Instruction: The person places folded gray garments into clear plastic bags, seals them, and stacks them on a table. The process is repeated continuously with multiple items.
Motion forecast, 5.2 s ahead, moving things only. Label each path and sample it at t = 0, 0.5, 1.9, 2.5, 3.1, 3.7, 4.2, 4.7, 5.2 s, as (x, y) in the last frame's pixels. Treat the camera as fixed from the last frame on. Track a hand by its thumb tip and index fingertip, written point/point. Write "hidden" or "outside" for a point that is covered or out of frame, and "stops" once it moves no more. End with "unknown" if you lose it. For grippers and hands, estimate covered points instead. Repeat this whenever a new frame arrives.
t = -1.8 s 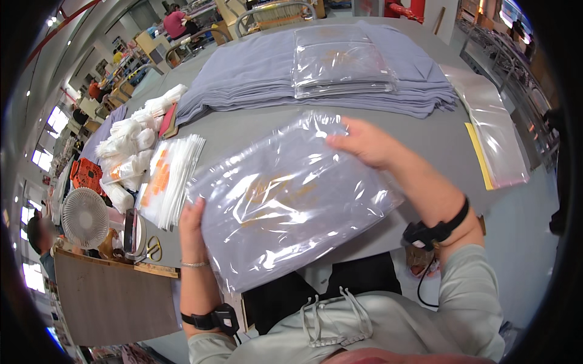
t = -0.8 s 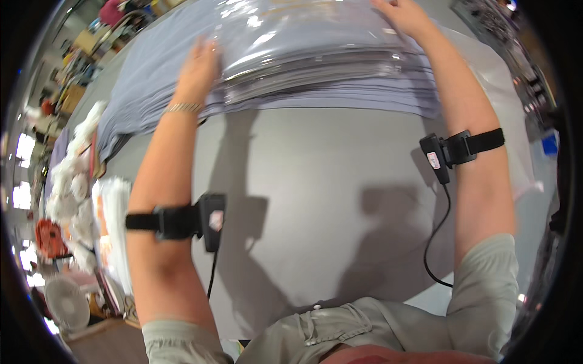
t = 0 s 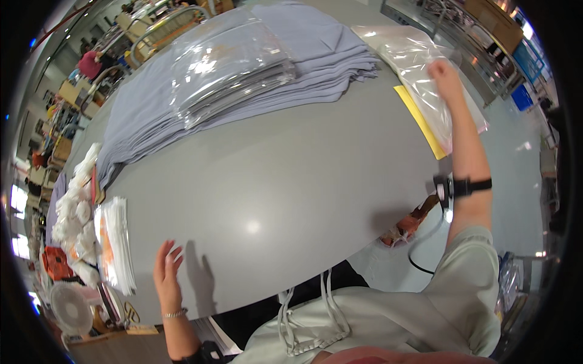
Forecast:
large clear plastic bag: (428, 82) (288, 200) hidden (215, 218) stops
stack of white-edged bags with orange print: (115, 244) (115, 244) (111, 239) (112, 239) (109, 238) (108, 237) (111, 237) (95, 236) (81, 142)
left hand: (168, 255)/(168, 241) (217, 236)/(253, 234) (126, 249)/(121, 248) (125, 252)/(124, 249) (124, 254)/(118, 251) (118, 250)/(115, 246) (121, 248)/(118, 242) (105, 248)/(104, 242) (100, 137)/(97, 130)
right hand: (430, 65)/(429, 69) (261, 305)/(265, 303) unknown

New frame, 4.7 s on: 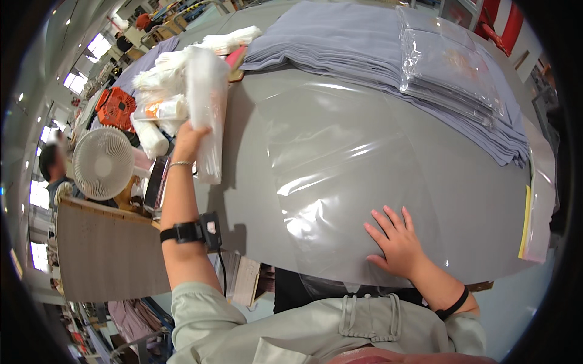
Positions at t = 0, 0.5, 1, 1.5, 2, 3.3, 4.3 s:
large clear plastic bag: (344, 182) (344, 182) (344, 182) (318, 173) (283, 181) (273, 198) (273, 198)
stack of white-edged bags with orange print: (208, 109) (258, 11) (314, 44) (309, 45) stops
bundle of bagged gray garments: (183, 283) (183, 283) (183, 283) (183, 283) (183, 283) (209, 258) (173, 278)
left hand: (209, 128)/(210, 121) (284, 23)/(282, 15) (301, 51)/(284, 34) (274, 146)/(276, 126) (233, 186)/(218, 168) (201, 282)/(203, 282) (176, 309)/(171, 304)
right hand: (370, 257)/(368, 225) (368, 267)/(365, 237) (369, 267)/(365, 236) (355, 255)/(349, 224) (331, 215)/(327, 183) (357, 225)/(347, 200) (302, 258)/(292, 220)

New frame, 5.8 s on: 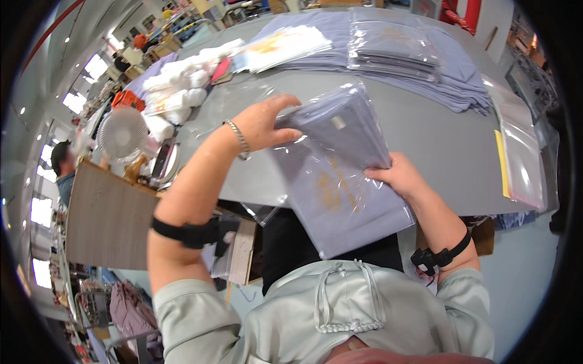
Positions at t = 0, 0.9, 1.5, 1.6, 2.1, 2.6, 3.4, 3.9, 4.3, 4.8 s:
large clear plastic bag: (251, 146) (278, 139) (272, 122) (266, 124) (277, 123) (256, 123) (259, 135) (260, 132) (256, 128) (260, 122)
bundle of bagged gray garments: (339, 173) (368, 186) (366, 191) (375, 189) (368, 184) (340, 137) (340, 146) (338, 151) (336, 146) (338, 144)
left hand: (295, 131)/(293, 110) (304, 144)/(302, 141) (295, 145)/(297, 140) (294, 153)/(295, 146) (297, 121)/(298, 117) (296, 176)/(284, 154) (296, 187)/(298, 182) (287, 186)/(281, 183) (281, 180)/(285, 177) (289, 170)/(295, 176)
right hand: (367, 175)/(365, 166) (387, 177)/(386, 176) (388, 182)/(385, 181) (397, 182)/(395, 179) (389, 171)/(387, 168) (363, 125)/(356, 135) (374, 128)/(368, 137) (364, 161)/(365, 162) (364, 156)/(360, 159) (355, 163)/(356, 157)

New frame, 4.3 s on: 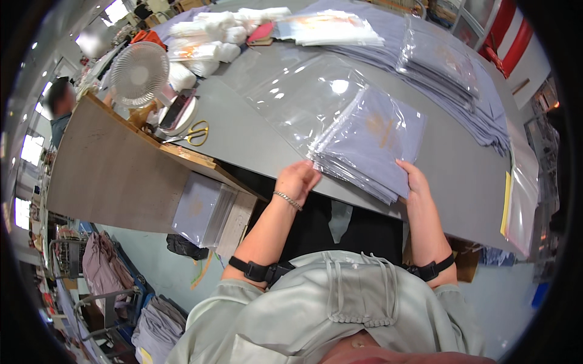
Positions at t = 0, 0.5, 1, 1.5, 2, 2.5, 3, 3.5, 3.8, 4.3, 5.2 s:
large clear plastic bag: (296, 100) (301, 95) (296, 93) (301, 98) (296, 97) (297, 98) (292, 102) (296, 111) (305, 110) (297, 118) (313, 129)
bundle of bagged gray garments: (372, 141) (375, 140) (371, 140) (373, 139) (374, 138) (368, 134) (353, 135) (342, 149) (333, 141) (316, 127) (297, 87)
left hand: (310, 161)/(312, 159) (319, 153)/(323, 160) (304, 154)/(305, 140) (309, 156)/(315, 152) (319, 158)/(325, 147) (344, 173)/(340, 176) (324, 150)/(319, 154) (352, 134)/(358, 124) (355, 206)/(355, 197) (359, 211)/(353, 179) (343, 224)/(345, 207)
right hand: (395, 159)/(388, 160) (386, 163)/(386, 157) (381, 165)/(383, 157) (387, 163)/(390, 154) (384, 160)/(386, 153) (382, 153)/(384, 147) (357, 152)/(362, 144) (364, 153)/(355, 153) (353, 145)/(341, 145) (336, 130)/(325, 129) (314, 93)/(304, 92)

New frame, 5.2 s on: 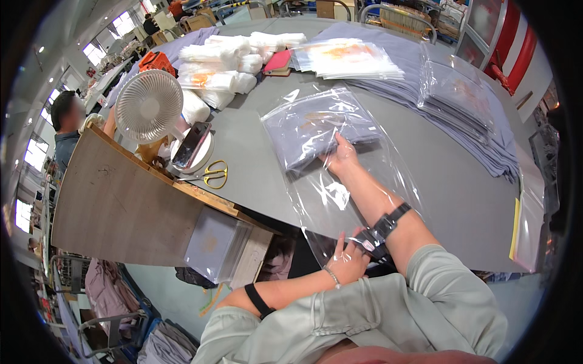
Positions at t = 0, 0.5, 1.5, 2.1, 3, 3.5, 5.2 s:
large clear plastic bag: (337, 173) (341, 175) (343, 172) (335, 175) (335, 175) (335, 175) (348, 177)
bundle of bagged gray garments: (319, 126) (317, 122) (316, 121) (314, 115) stops
bundle of bagged gray garments: (211, 243) (211, 243) (211, 243) (211, 243) (219, 241) (204, 248) (435, 232)
left hand: (365, 266)/(368, 250) (367, 270)/(368, 255) (358, 272)/(369, 244) (273, 264)/(287, 262) (202, 263)/(205, 264) (187, 262)/(185, 260) (378, 200)/(377, 178)
right hand: (336, 132)/(326, 130) (332, 153)/(329, 142) (309, 178)/(293, 161) (379, 195)/(371, 175) (426, 241)/(421, 228) (428, 249)/(428, 231) (458, 234)/(455, 230)

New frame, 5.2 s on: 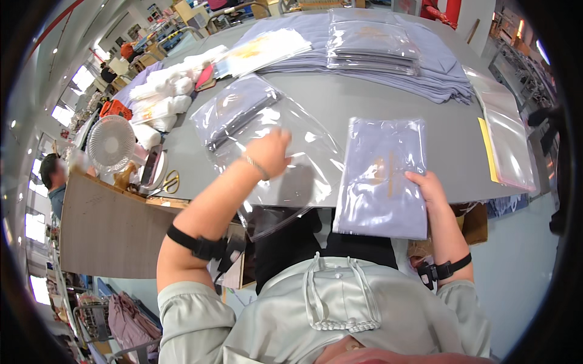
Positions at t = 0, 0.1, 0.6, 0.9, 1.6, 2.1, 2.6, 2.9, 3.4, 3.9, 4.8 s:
large clear plastic bag: (269, 150) (276, 147) (275, 152) (266, 146) (270, 138) (271, 133) (273, 132) (274, 136) stops
bundle of bagged gray garments: (383, 177) (396, 176) (386, 189) (342, 211) (341, 203) (355, 173) (356, 169) (354, 171) (355, 178) (352, 173) (354, 172)
left hand: (290, 159)/(285, 141) (293, 190)/(289, 177) (292, 158)/(292, 160) (294, 152)/(290, 140) (280, 196)/(281, 178) (298, 203)/(290, 182) (294, 201)/(292, 185) (289, 206)/(286, 202) (301, 213)/(294, 192) (301, 212)/(295, 190) (300, 209)/(300, 201)
right hand: (405, 170)/(404, 168) (420, 176)/(419, 175) (414, 201)/(414, 183) (368, 201)/(362, 199) (364, 189)/(361, 187) (383, 159)/(371, 164) (382, 165)/(375, 168) (382, 165)/(376, 168) (383, 175)/(374, 178) (381, 170)/(373, 173) (379, 168)/(370, 169)

